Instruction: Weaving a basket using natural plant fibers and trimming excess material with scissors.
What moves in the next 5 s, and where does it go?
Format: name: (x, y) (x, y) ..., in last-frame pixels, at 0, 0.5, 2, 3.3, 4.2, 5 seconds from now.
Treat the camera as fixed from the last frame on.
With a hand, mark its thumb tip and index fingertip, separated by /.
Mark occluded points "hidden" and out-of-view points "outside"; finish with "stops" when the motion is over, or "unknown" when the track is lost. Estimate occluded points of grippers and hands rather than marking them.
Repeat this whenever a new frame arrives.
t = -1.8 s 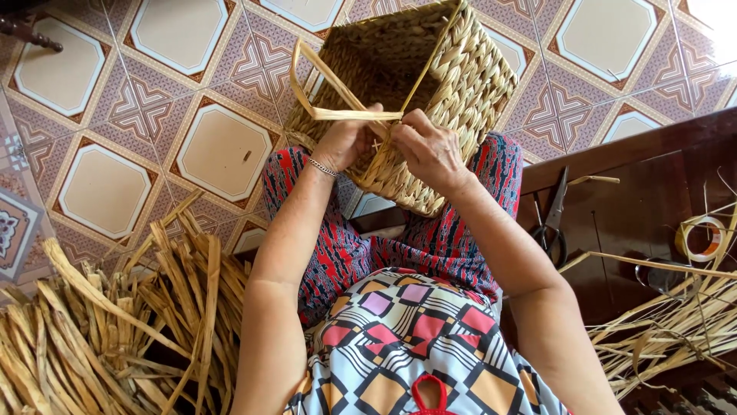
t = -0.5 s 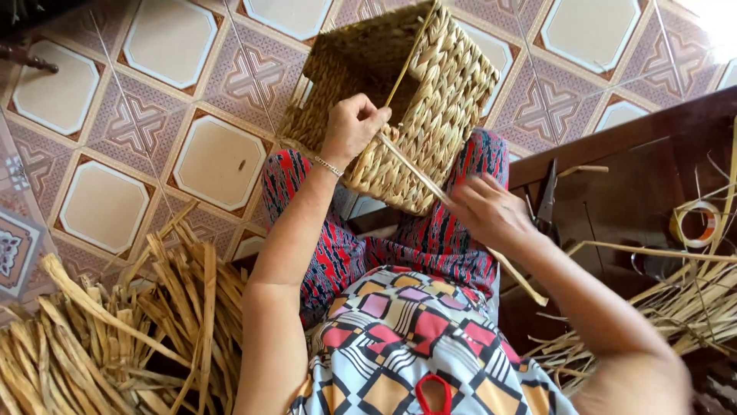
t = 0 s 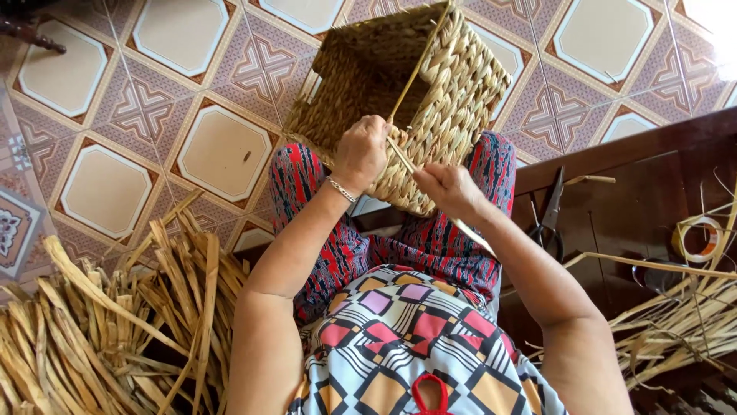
long dried fiber strip: (443, 198) (440, 203) (261, 83) (307, 73) (323, 82) (338, 75)
left hand: (389, 123)/(383, 131) (387, 138)/(383, 127) (282, 68)/(284, 68) (305, 93)/(329, 105) (383, 131)/(383, 118) (386, 130)/(393, 136)
right hand: (417, 173)/(425, 186) (431, 169)/(425, 189) (395, 127)/(407, 119) (412, 154)/(394, 141) (413, 149)/(398, 143) (394, 142)/(395, 140)

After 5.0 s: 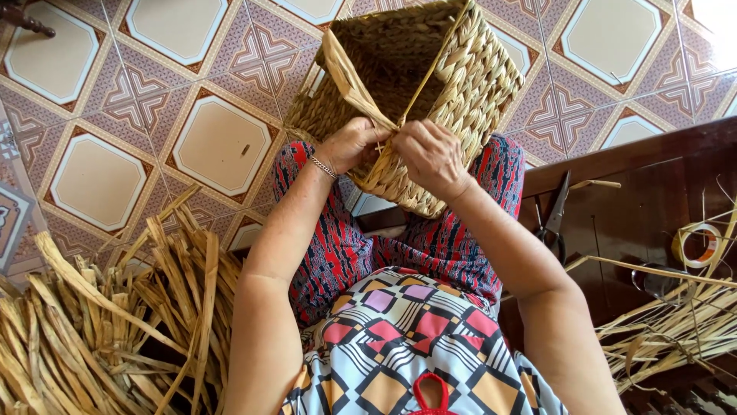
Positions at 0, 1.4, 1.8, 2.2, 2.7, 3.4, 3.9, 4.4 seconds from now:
long dried fiber strip: (343, 71) (319, 79) (349, 96) (399, 149) (464, 206) (441, 188) (411, 207) (355, 167)
left hand: (389, 128)/(395, 134) (382, 128)/(379, 107) (370, 115)/(377, 110) (381, 128)/(388, 123) (381, 132)/(389, 124) (395, 123)/(385, 132) (388, 145)/(384, 124) (364, 128)/(369, 122)
right hand: (398, 141)/(399, 139) (395, 140)/(394, 131) (417, 137)/(413, 141) (494, 226)/(491, 220) (561, 310)/(557, 304) (418, 170)/(434, 178) (404, 170)/(411, 168) (400, 135)/(416, 116)

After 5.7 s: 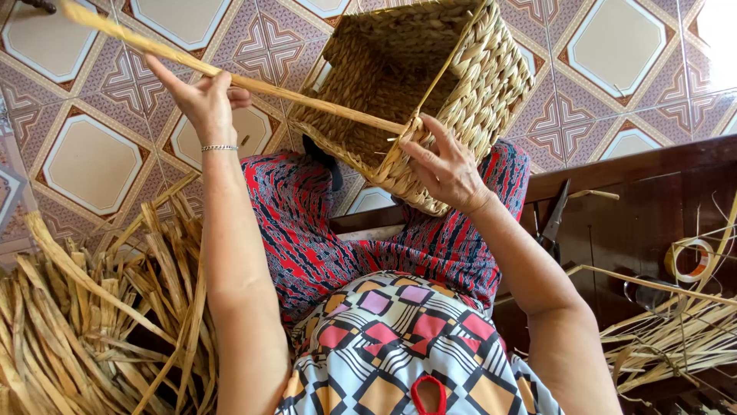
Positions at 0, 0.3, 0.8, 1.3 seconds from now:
long dried fiber strip: (236, 80) (250, 76) (309, 92) (333, 88)
left hand: (221, 72)/(151, 56) (213, 74)/(174, 36) (310, 90)/(331, 101) (380, 130)/(384, 117)
right hand: (419, 160)/(404, 139) (399, 180)/(404, 141) stops

